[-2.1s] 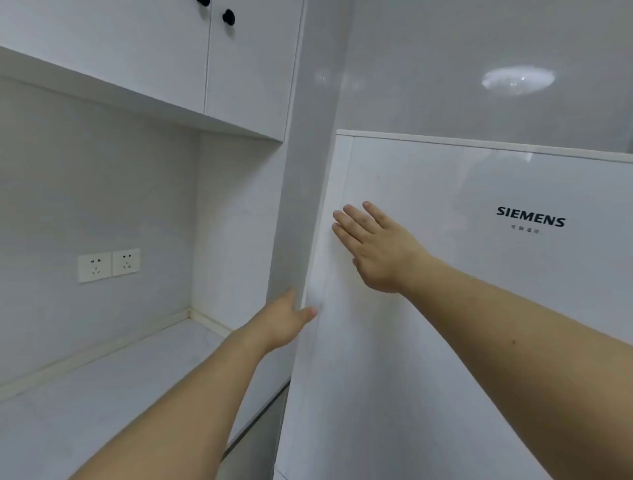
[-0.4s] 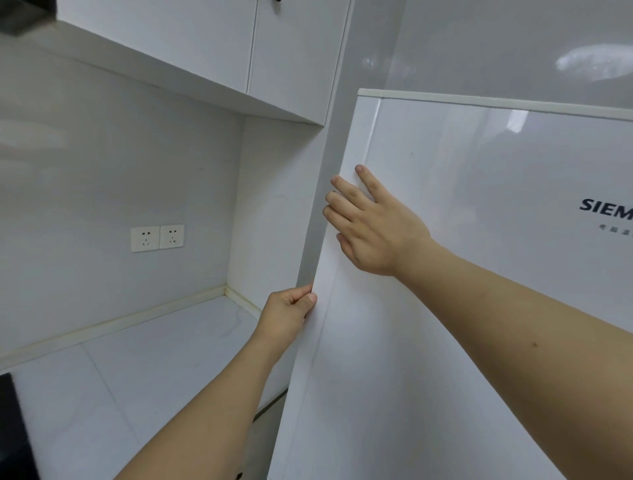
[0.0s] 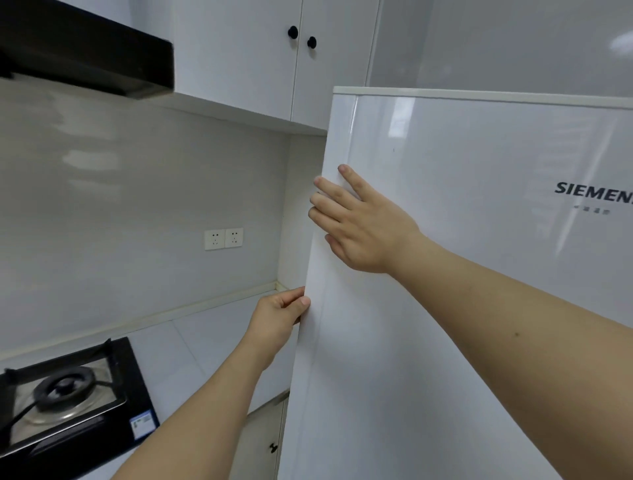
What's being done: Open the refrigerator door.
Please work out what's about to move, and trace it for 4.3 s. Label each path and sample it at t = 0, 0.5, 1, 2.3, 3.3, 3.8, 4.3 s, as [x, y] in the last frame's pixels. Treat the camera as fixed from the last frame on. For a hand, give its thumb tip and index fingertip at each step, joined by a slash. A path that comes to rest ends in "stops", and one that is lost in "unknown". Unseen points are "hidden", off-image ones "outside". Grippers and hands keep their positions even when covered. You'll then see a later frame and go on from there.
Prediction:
white refrigerator door: [475, 302] outside hidden hidden hidden hidden hidden
left hand: [306, 301]/[311, 290] [266, 401]/[287, 389] outside unknown
right hand: [329, 228]/[324, 203] [311, 280]/[285, 238] [341, 445]/[279, 335] unknown

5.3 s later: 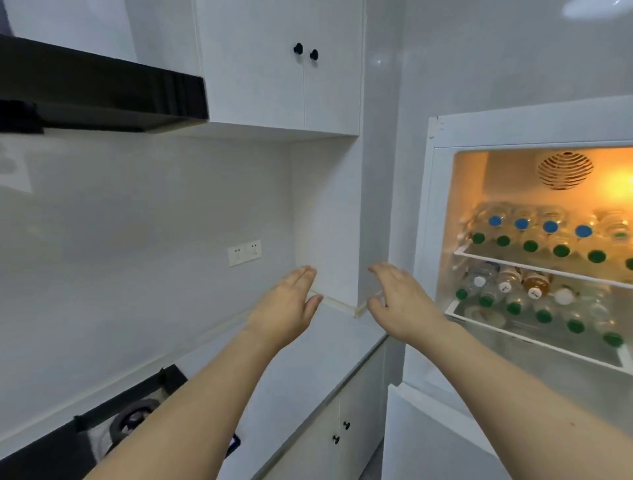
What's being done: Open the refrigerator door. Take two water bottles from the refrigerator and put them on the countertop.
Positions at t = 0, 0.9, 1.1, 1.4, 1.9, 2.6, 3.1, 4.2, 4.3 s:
blue-capped water bottle with blue label: [497, 213] [497, 213] [497, 213] [497, 213] [499, 210] [500, 201] [501, 204] [430, 248] [407, 255]
blue-capped water bottle with blue label: [524, 215] [524, 215] [524, 215] [524, 215] [523, 211] [530, 201] [534, 204] [482, 247] [458, 254]
left hand: [317, 289]/[312, 262] [483, 232]/[484, 226] [494, 222]/[493, 216] [489, 218]/[490, 216] [494, 216]/[492, 218] [501, 168]/[486, 171] [502, 172]/[499, 176] [433, 198]/[431, 207] [410, 208]/[408, 217]
right hand: [371, 293]/[369, 265] [512, 237]/[521, 220] [523, 225]/[529, 209] [519, 224]/[520, 209] [522, 240]/[524, 217] [542, 177]/[555, 175] [557, 175]/[558, 177] [486, 193]/[487, 203] [458, 203]/[461, 214]

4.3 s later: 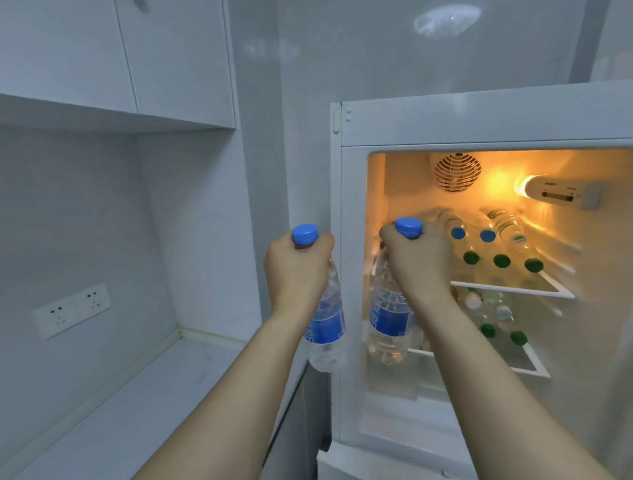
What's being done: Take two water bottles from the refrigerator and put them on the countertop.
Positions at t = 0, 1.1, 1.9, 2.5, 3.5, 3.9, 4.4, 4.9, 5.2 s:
blue-capped water bottle with blue label: [394, 302] outside hidden hidden hidden hidden hidden hidden hidden
right hand: [388, 231]/[392, 244] outside unknown

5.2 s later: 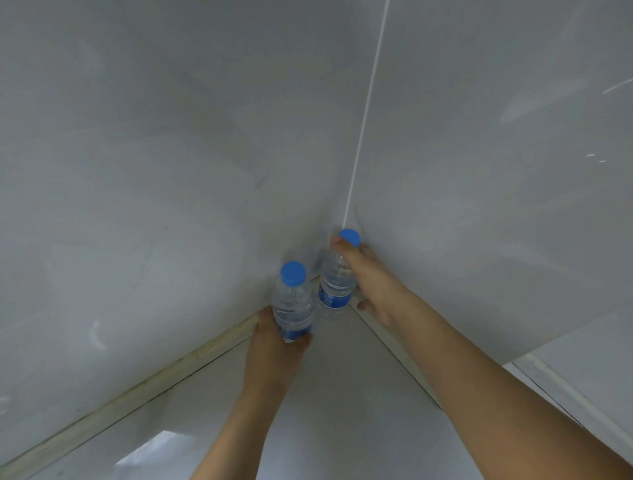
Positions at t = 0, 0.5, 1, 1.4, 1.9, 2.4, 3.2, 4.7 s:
blue-capped water bottle with blue label: [294, 308] [303, 292] [304, 287] [299, 291] [299, 291] [299, 291] hidden hidden
left hand: [312, 330]/[290, 311] [318, 320]/[291, 301] [319, 325]/[295, 314] [394, 400]/[349, 355] outside unknown
right hand: [331, 235]/[335, 245] [334, 232]/[322, 251] [371, 288]/[361, 299] [519, 449]/[515, 402] unknown

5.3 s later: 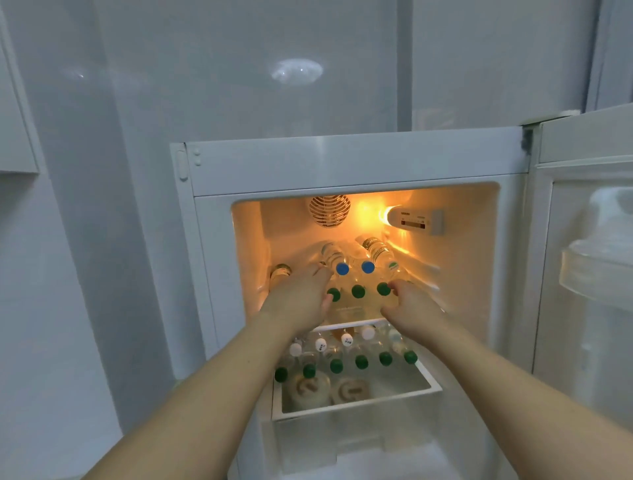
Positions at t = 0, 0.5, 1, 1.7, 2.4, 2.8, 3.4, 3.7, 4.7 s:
blue-capped water bottle with blue label: [334, 257] [334, 257] [335, 255] [328, 246] [320, 270] [313, 291] [162, 446] outside hidden
blue-capped water bottle without label: [359, 256] [359, 256] [360, 252] [369, 244] [369, 269] [369, 291] [250, 413] outside hidden
left hand: [331, 290]/[333, 267] [336, 265]/[343, 239] [343, 270]/[350, 248] [318, 218]/[315, 219] unknown
right hand: [383, 304]/[386, 281] [368, 265]/[373, 249] [365, 260]/[372, 241] [382, 214]/[393, 212] unknown

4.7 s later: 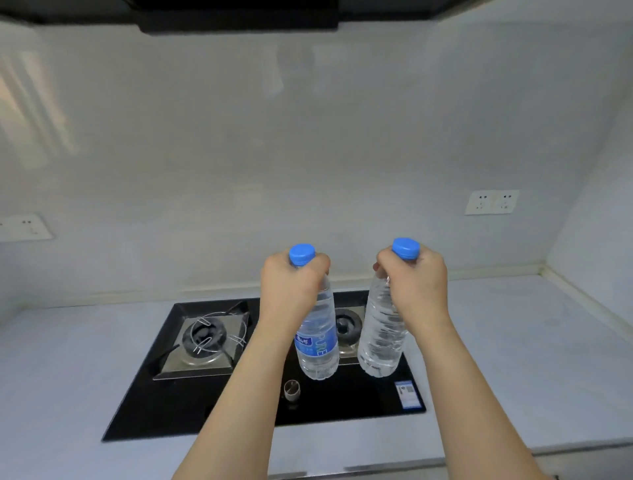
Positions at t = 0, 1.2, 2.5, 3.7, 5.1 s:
blue-capped water bottle with blue label: [315, 325] [55, 315] outside outside outside
blue-capped water bottle without label: [386, 320] [134, 288] outside outside outside
left hand: [322, 263]/[319, 275] [49, 261]/[53, 269] outside outside outside
right hand: [381, 258]/[381, 267] [117, 239]/[130, 249] outside outside outside

